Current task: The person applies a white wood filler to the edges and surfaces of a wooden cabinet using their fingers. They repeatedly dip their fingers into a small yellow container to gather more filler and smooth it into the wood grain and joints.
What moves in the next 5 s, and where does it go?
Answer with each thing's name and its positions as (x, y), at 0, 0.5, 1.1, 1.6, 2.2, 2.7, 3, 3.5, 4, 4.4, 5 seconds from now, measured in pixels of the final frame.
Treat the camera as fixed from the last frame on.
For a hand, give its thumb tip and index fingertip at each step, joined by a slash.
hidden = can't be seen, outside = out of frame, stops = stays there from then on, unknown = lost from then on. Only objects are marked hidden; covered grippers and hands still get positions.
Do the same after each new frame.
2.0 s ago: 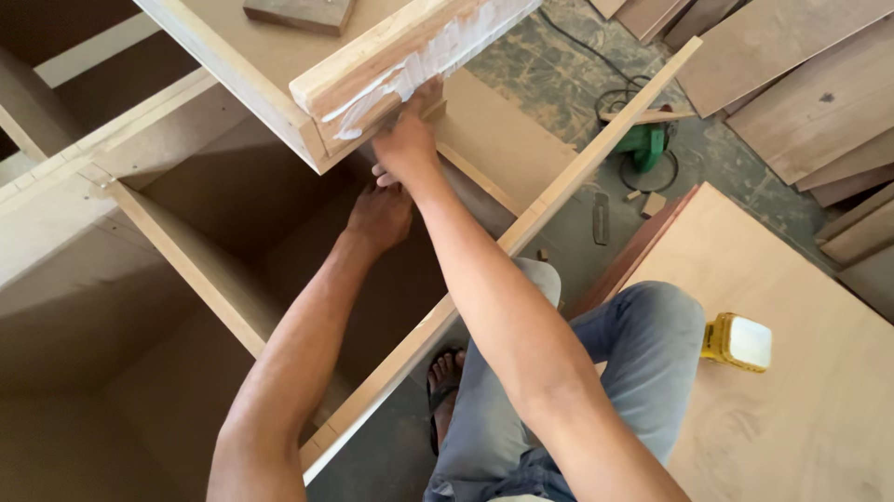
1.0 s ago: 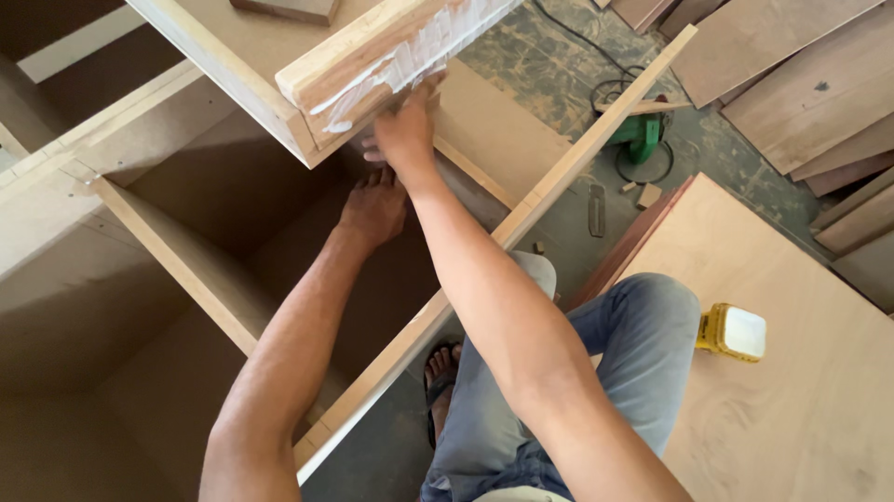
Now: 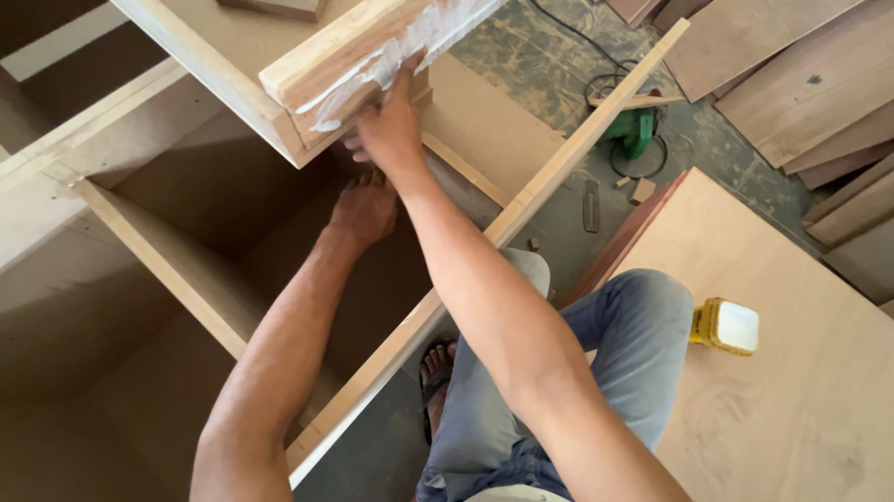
left hand: (389, 205)/(386, 169) (388, 205)/(386, 163) (386, 207)/(393, 145) (385, 205)/(393, 145) (385, 205)/(391, 146) (387, 205)/(389, 170) (387, 207)/(390, 191) (392, 206)/(399, 192) (390, 209)/(395, 191) (389, 216)/(390, 190) (388, 209)/(389, 185)
right hand: (363, 101)/(428, 46) (380, 108)/(441, 77) (406, 95)/(452, 50) (406, 85)/(457, 42) (406, 107)/(457, 66) (384, 125)/(435, 85) (362, 122)/(416, 76) (356, 135)/(412, 86) (360, 135)/(418, 87) (363, 133)/(419, 87) (364, 128)/(420, 79)

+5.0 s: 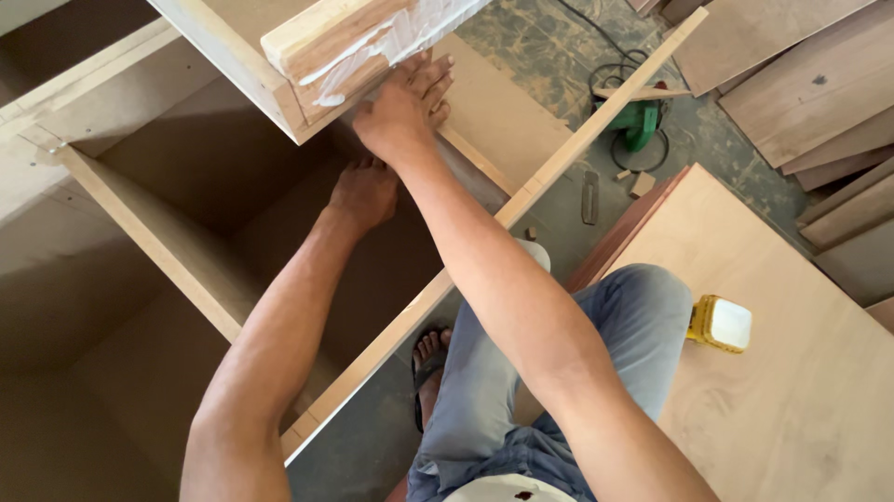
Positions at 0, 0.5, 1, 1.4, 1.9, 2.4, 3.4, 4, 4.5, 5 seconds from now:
left hand: (388, 192)/(390, 167) (386, 191)/(387, 158) (388, 192)/(389, 176) (386, 186)/(391, 148) (387, 186)/(393, 138) (385, 188)/(395, 126) (388, 190)/(394, 128) (419, 182)/(405, 184) (668, 161)/(671, 159) (613, 235)/(620, 208)
right hand: (367, 105)/(428, 55) (381, 81)/(444, 31) (364, 105)/(423, 42) (381, 98)/(439, 52) (385, 94)/(445, 55) (404, 67)/(468, 30) (441, 50)/outside (702, 86)/(699, 46) (728, 321)/(774, 310) (672, 338)/(723, 323)

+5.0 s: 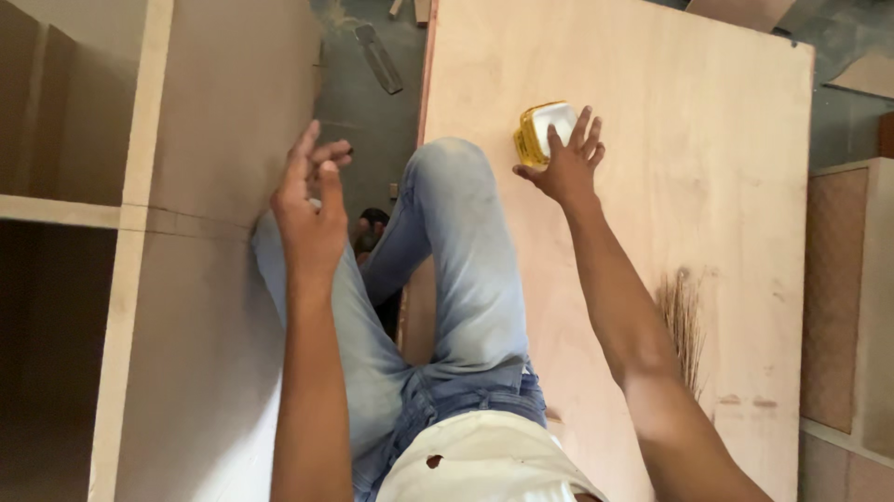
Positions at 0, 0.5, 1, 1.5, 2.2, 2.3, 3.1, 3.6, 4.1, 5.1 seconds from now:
left hand: (328, 165)/(315, 123) (269, 192)/(252, 145) outside (16, 409)/(10, 408) (19, 388)/(9, 385) (16, 383)/(12, 380) (47, 382)/(39, 382) (40, 388)/(39, 387) (52, 385)/(37, 380) (38, 388)/(39, 388)
right hand: (516, 176)/(554, 127) (551, 185)/(560, 159) (346, 164)/(321, 120) outside outside outside outside outside outside outside

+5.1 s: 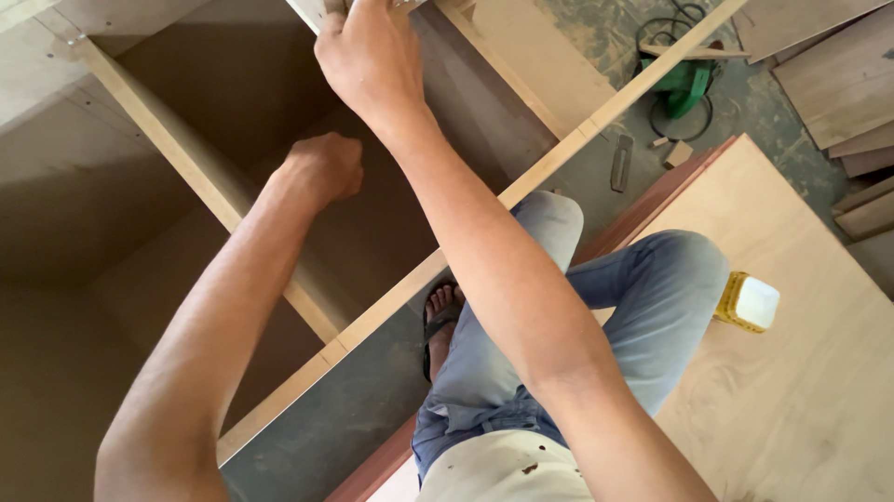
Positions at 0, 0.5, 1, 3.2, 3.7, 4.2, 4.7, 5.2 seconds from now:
left hand: (354, 172)/(345, 172) (356, 172)/(344, 173) (354, 171)/(348, 168) (339, 185)/(336, 173) (342, 187)/(337, 174) (342, 179)/(337, 177) stops
right hand: (341, 11)/outside (341, 59)/(370, 62) (301, 32)/(349, 7) (386, 44)/(382, 60) (388, 27)/(389, 39) unknown

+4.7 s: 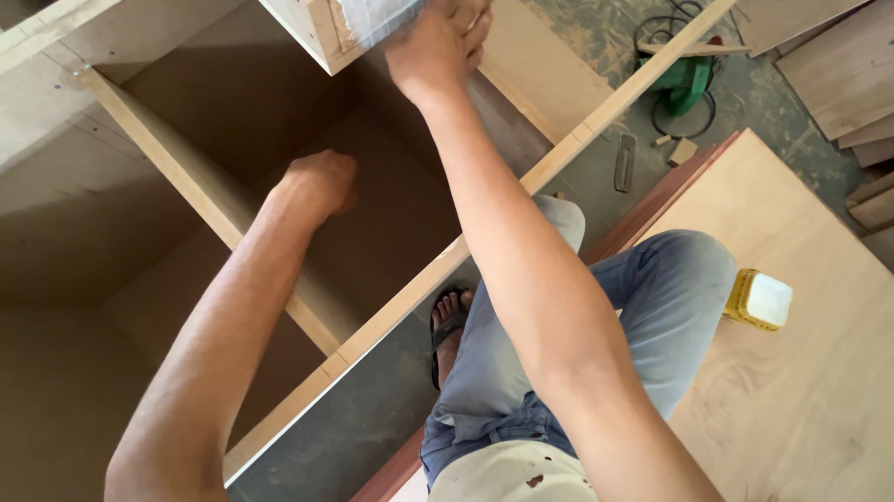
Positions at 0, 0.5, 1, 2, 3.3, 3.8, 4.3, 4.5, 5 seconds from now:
left hand: (345, 191)/(338, 191) (345, 191)/(338, 190) (349, 188)/(341, 189) (713, 268)/(734, 244) (581, 228)/(587, 209) (582, 229)/(586, 211) (581, 226)/(584, 209) (581, 224)/(585, 207) (682, 232)/(696, 213)
right hand: (404, 49)/outside (408, 44)/outside (498, 62)/(487, 33) (802, 287)/(831, 275) outside outside unknown

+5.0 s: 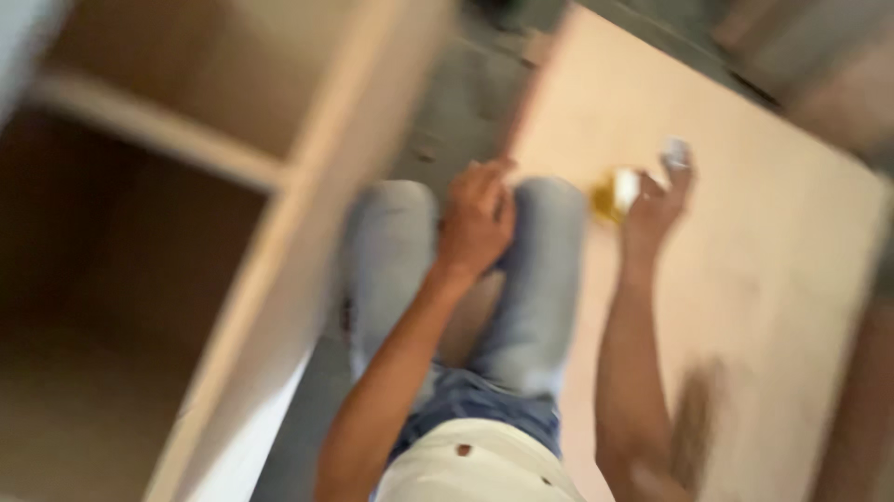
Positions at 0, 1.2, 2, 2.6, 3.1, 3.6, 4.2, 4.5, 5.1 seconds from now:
left hand: (503, 196)/(508, 170) (567, 218)/(577, 195) outside/(6, 485) (48, 452)/(57, 438) (17, 457)/(19, 445) unknown
right hand: (643, 173)/(678, 146) (596, 253)/(636, 233) outside outside outside (85, 256)/(53, 153) outside outside outside

